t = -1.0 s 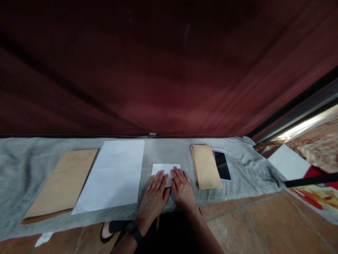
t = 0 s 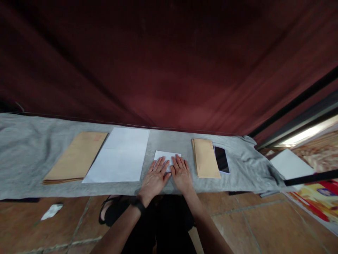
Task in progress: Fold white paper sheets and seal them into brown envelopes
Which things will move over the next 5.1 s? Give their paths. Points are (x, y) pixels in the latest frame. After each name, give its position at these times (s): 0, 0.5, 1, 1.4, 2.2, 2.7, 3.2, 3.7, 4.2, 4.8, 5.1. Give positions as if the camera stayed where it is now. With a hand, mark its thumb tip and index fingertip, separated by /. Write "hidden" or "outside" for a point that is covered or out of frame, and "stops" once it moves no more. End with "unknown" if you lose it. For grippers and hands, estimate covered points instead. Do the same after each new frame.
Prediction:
small folded white paper: (167, 161) (167, 161) (167, 161) (167, 161) (167, 161) (167, 161) (171, 163) (171, 151) (170, 165) stops
left hand: (169, 174)/(169, 162) (169, 174)/(166, 162) (166, 167)/(169, 158) (167, 165)/(167, 155) (166, 171)/(168, 159) (164, 169)/(161, 157) (163, 168)/(162, 153) (160, 153)/(164, 152) (158, 170)/(164, 169) (168, 172)/(172, 160) (173, 170)/(169, 156)
right hand: (172, 168)/(172, 158) (172, 168)/(172, 158) (171, 165)/(170, 156) (172, 167)/(173, 156) (167, 168)/(168, 158) (175, 159)/(173, 152) (179, 157)/(176, 155) (182, 151)/(179, 151) (178, 167)/(175, 164) (170, 171)/(169, 160) (172, 171)/(171, 160)

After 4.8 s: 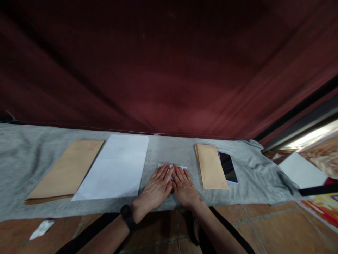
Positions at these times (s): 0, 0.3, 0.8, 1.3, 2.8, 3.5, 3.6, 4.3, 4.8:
left hand: (170, 183)/(174, 169) (175, 181)/(171, 165) (171, 180)/(164, 165) (169, 181)/(164, 166) (166, 184)/(162, 168) (176, 189)/(175, 174) (176, 189)/(175, 174) (173, 184)/(171, 169) (173, 187)/(169, 171)
right hand: (173, 182)/(171, 170) (175, 182)/(173, 169) (182, 177)/(181, 167) (184, 168)/(181, 166) (176, 179)/(181, 167) (177, 180)/(181, 167) (178, 180)/(182, 167) (181, 168)/(178, 162) (177, 161)/(175, 163)

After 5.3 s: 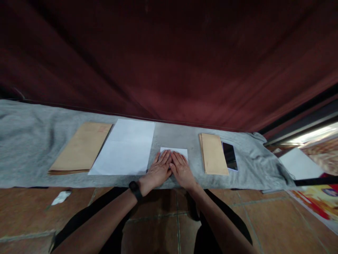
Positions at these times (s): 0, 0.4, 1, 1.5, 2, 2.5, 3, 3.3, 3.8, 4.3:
left hand: (172, 169)/(172, 156) (163, 167)/(171, 160) (182, 177)/(176, 159) (178, 176)/(172, 158) (174, 164)/(172, 152) (172, 162)/(173, 151) (169, 161)/(168, 148) (168, 161)/(167, 148) (167, 159)/(163, 147) (174, 169)/(176, 156)
right hand: (172, 164)/(171, 154) (175, 167)/(175, 156) (179, 170)/(177, 158) (182, 168)/(185, 156) (180, 161)/(179, 152) (175, 162)/(176, 151) (179, 161)/(182, 150) (182, 162)/(186, 151) (185, 164)/(189, 152) (177, 169)/(177, 158)

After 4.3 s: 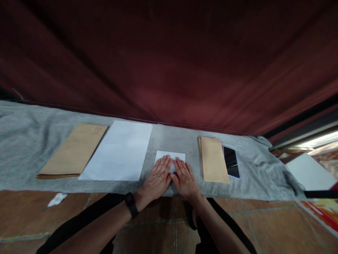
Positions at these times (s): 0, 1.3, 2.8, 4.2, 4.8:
left hand: (169, 176)/(173, 162) (169, 169)/(173, 156) (164, 170)/(172, 158) (169, 175)/(166, 160) (168, 180)/(169, 166)
right hand: (173, 176)/(174, 163) (170, 166)/(171, 155) (182, 172)/(184, 159) (180, 176)/(184, 163) (172, 180)/(174, 166)

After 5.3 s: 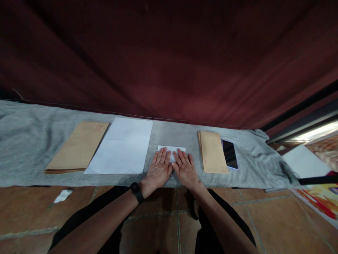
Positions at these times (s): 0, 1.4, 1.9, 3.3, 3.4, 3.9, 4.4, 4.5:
left hand: (169, 166)/(170, 153) (168, 159)/(165, 146) (167, 158)/(163, 146) (168, 158)/(163, 146) (167, 158)/(162, 147) (175, 170)/(176, 157) (166, 156)/(166, 147) (166, 154)/(167, 145)
right hand: (174, 165)/(174, 154) (180, 159)/(184, 148) (179, 163)/(182, 151) (180, 174)/(186, 160) (181, 174)/(186, 160) (179, 171)/(180, 158) (182, 156)/(179, 147) (181, 154)/(179, 146)

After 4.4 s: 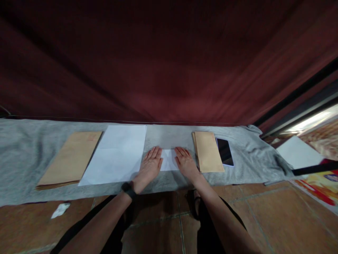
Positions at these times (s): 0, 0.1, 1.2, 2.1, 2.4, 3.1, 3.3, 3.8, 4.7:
left hand: (161, 160)/(161, 151) (161, 158)/(162, 149) (157, 170)/(163, 168) (173, 172)/(170, 157) (174, 172)/(169, 156) (169, 168)/(164, 155) (169, 168)/(163, 155) (166, 169)/(167, 156) (166, 169)/(164, 157)
right hand: (177, 158)/(174, 150) (177, 157)/(174, 148) (179, 171)/(174, 170) (171, 172)/(167, 159) (171, 169)/(172, 157) (175, 167)/(180, 156) (177, 168)/(182, 157) (170, 170)/(172, 160) (173, 174)/(176, 162)

